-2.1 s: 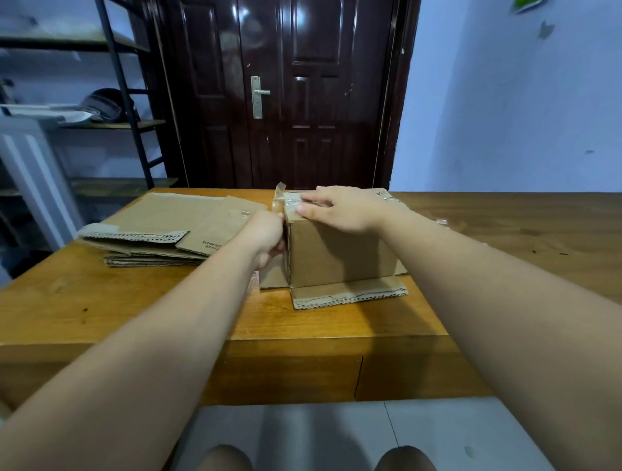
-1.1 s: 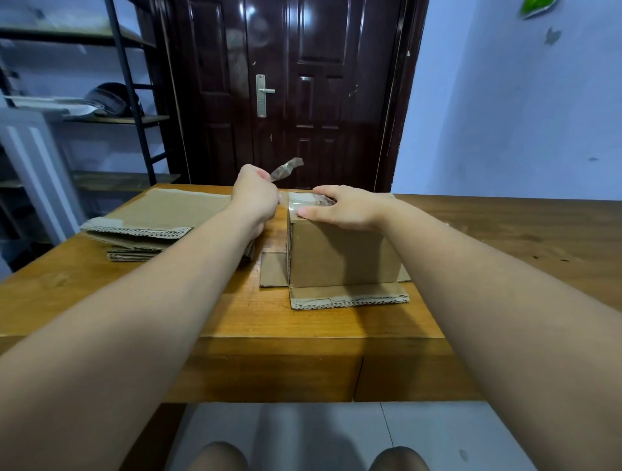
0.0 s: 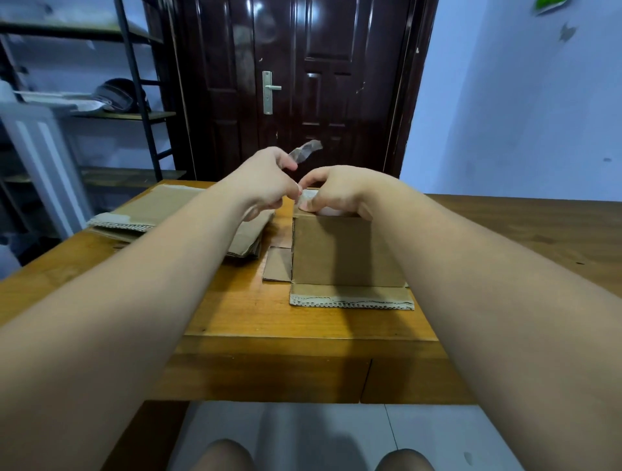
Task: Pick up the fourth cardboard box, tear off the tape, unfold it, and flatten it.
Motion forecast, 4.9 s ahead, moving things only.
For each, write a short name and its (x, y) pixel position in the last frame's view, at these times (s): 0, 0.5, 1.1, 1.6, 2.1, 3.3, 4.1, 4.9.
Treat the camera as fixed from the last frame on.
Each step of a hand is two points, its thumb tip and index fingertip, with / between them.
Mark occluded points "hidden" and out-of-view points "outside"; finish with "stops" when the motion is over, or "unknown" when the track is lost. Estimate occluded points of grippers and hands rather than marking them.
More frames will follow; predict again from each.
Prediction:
strip of clear packing tape: (304, 152) (302, 179) (302, 184) (302, 185) (304, 186) (354, 186) hidden (477, 221)
left hand: (293, 197)/(298, 166) (312, 194)/(302, 196) (301, 204)/(310, 198) (300, 201)/(311, 203) (303, 203)/(309, 207) (298, 199)/(310, 200) (299, 197)/(308, 203) (305, 197)/(305, 198)
right hand: (304, 207)/(297, 193) (309, 200)/(310, 198) (321, 192)/(314, 191) (303, 199)/(296, 192) (296, 192)/(303, 179) (369, 176)/(349, 178) (507, 247)/(506, 230) (497, 245)/(493, 222)

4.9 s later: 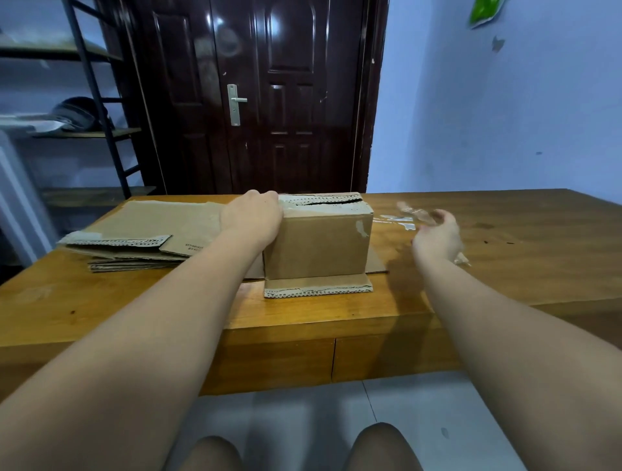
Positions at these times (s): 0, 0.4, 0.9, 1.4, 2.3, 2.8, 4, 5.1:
small brown cardboard box: (317, 245) (318, 242) (314, 239) (326, 237) stops
strip of clear packing tape: (418, 214) (376, 199) (314, 177) (352, 166) (346, 189) (365, 174) hidden hidden
left hand: (267, 203)/(268, 204) (268, 185)/(279, 144) (287, 192)/(311, 170) (334, 180)/(336, 175) (331, 219)/(310, 197) stops
right hand: (434, 232)/(431, 213) (423, 183)/(405, 192) (327, 181)/(334, 189) (339, 161)/(327, 182) (326, 166)/(337, 174) (372, 156)/(339, 188) (348, 200)/(345, 175) (381, 191)/(365, 193)

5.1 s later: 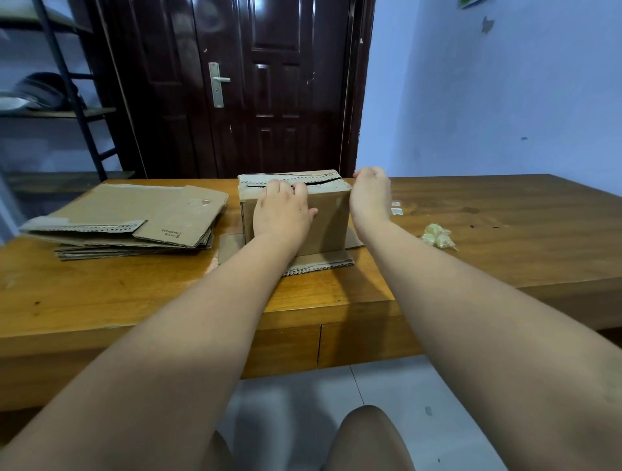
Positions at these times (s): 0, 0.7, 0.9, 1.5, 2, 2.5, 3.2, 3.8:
small brown cardboard box: (313, 226) (312, 226) (312, 227) (311, 225) (312, 227) (297, 235) (295, 229) (302, 235)
left hand: (314, 202)/(293, 183) (313, 203)/(293, 184) (314, 203)/(294, 183) (314, 203)/(294, 182) (316, 205)/(294, 186) (306, 228)/(291, 189) (255, 161)/(251, 172) (281, 193)/(275, 189)
right hand: (368, 173)/(351, 175) (363, 178)/(373, 188) (373, 199)/(375, 192) (425, 221)/(445, 208) (332, 182)/(325, 172) (299, 215)/(317, 186) (298, 201)/(323, 187) (330, 198)/(329, 205)

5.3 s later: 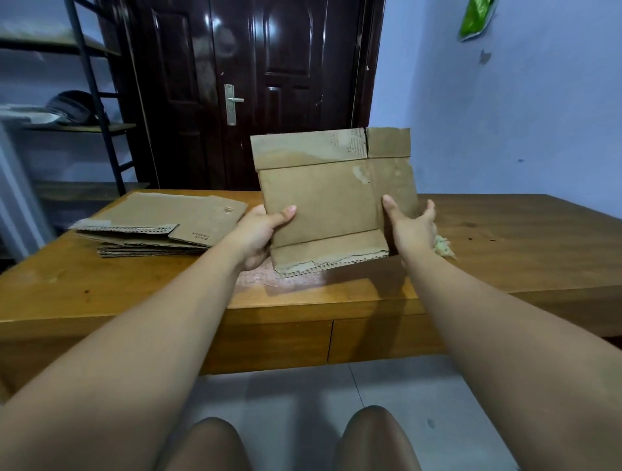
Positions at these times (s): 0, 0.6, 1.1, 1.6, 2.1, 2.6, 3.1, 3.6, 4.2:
small brown cardboard box: (335, 199) (303, 186) (202, 175) (169, 215) (187, 214) (190, 220) (261, 221) (274, 212) (280, 220)
stack of flattened cardboard boxes: (163, 223) (163, 223) (163, 223) (156, 243) (171, 241) (186, 246) (255, 248) (267, 242) (270, 247)
left hand: (296, 209)/(298, 204) (230, 211)/(231, 207) (110, 201)/(86, 189) (91, 219)/(91, 229) (122, 228)/(100, 230) (136, 233)/(104, 225) (213, 224)/(198, 221) (238, 228)/(227, 215) (245, 242)/(239, 229)
right hand: (384, 197)/(426, 201) (358, 210)/(361, 217) (258, 194)/(260, 197) (217, 228)/(221, 223) (215, 219)/(238, 211) (236, 226)/(250, 213) (308, 227)/(314, 224) (313, 222)/(318, 224) (301, 233)/(310, 230)

